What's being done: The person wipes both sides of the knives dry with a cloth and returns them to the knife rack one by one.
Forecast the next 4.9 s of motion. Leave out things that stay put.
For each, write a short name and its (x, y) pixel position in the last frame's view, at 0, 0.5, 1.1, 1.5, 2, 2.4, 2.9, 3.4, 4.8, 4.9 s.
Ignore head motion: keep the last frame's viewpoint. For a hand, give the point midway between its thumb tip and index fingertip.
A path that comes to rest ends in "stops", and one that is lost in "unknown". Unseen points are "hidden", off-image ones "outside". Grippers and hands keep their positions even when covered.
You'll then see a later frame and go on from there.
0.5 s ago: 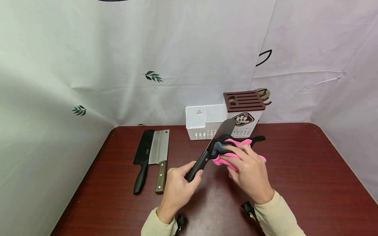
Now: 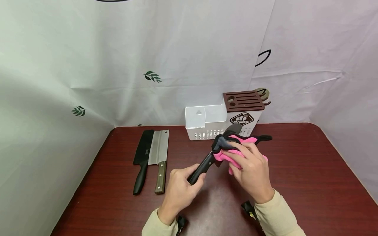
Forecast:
steel cleaver with black riveted handle: (215, 155) (217, 156) (219, 157) (219, 157) (217, 155) (215, 152) (211, 148) (211, 148) (208, 146) (208, 145)
pink and dark gray cloth: (231, 149) (238, 145) (244, 143) (247, 142) (247, 144) (244, 146) (239, 148) (237, 149) (228, 159) (229, 159)
left hand: (202, 176) (203, 177) (205, 178) (205, 178) (203, 176) (201, 174) (199, 170) (198, 169) (194, 169) (194, 169)
right hand: (224, 155) (229, 149) (237, 143) (242, 141) (241, 143) (236, 146) (231, 150) (229, 152) (221, 162) (222, 162)

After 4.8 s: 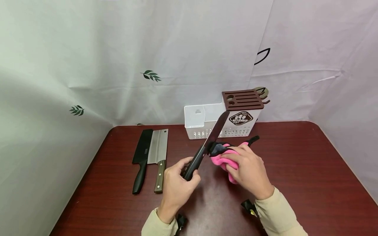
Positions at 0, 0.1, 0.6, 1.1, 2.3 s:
steel cleaver with black riveted handle: (207, 145) (207, 144) (207, 146) (200, 135) (213, 76)
left hand: (193, 168) (193, 168) (190, 160) (180, 141) (200, 65)

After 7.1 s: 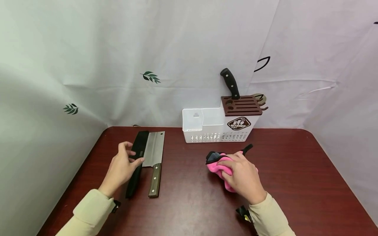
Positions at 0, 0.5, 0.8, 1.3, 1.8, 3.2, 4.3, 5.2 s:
all-black cleaver: (138, 156) (138, 156) (138, 158) (138, 159) (136, 158) (152, 144) (192, 158) (207, 169)
pink and dark gray cloth: (223, 165) (224, 165) (224, 165) (225, 165) (224, 165) (225, 161) (224, 157) (214, 165)
left hand: (132, 153) (127, 174) (129, 179) (128, 179) (127, 177) (140, 170) (174, 186) (188, 192)
right hand: (215, 170) (216, 170) (215, 170) (216, 170) (216, 170) (219, 166) (220, 158) (209, 169)

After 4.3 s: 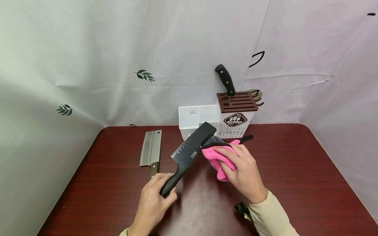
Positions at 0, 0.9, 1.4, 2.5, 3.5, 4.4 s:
all-black cleaver: (187, 156) (202, 167) (204, 168) (206, 166) (206, 164) (200, 159)
pink and dark gray cloth: (220, 154) (210, 162) (208, 165) (220, 157) (236, 146) (237, 148)
left hand: (171, 185) (185, 190) (192, 189) (191, 188) (189, 186) (182, 182)
right hand: (216, 155) (205, 166) (203, 171) (212, 160) (231, 147) (234, 148)

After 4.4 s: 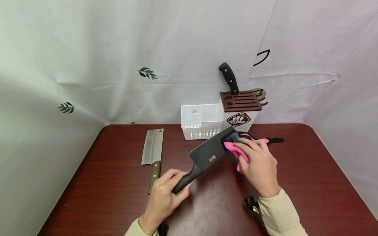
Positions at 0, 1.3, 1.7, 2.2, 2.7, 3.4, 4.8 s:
all-black cleaver: (203, 159) (203, 159) (204, 162) (207, 164) (210, 166) (210, 165) (201, 158)
pink and dark gray cloth: (241, 148) (224, 158) (218, 162) (216, 162) (225, 156) (235, 149) (237, 150)
left hand: (185, 182) (188, 182) (190, 184) (192, 186) (193, 187) (193, 187) (185, 180)
right hand: (237, 148) (216, 164) (210, 169) (209, 166) (216, 158) (230, 149) (232, 150)

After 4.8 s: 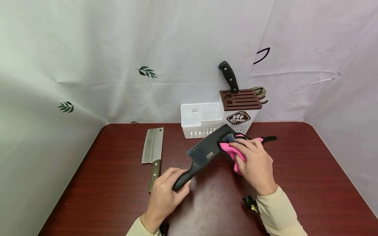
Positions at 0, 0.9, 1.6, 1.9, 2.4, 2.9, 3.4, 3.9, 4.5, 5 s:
all-black cleaver: (201, 157) (199, 153) (201, 154) (201, 151) (203, 155) (204, 157) (206, 164) (207, 163) (208, 163) (204, 158)
pink and dark gray cloth: (237, 148) (224, 155) (221, 156) (217, 158) (211, 163) (212, 163) (218, 156) (227, 148) (237, 144) (238, 146)
right hand: (232, 149) (220, 160) (216, 161) (211, 164) (205, 172) (201, 170) (210, 161) (221, 151) (232, 143) (233, 144)

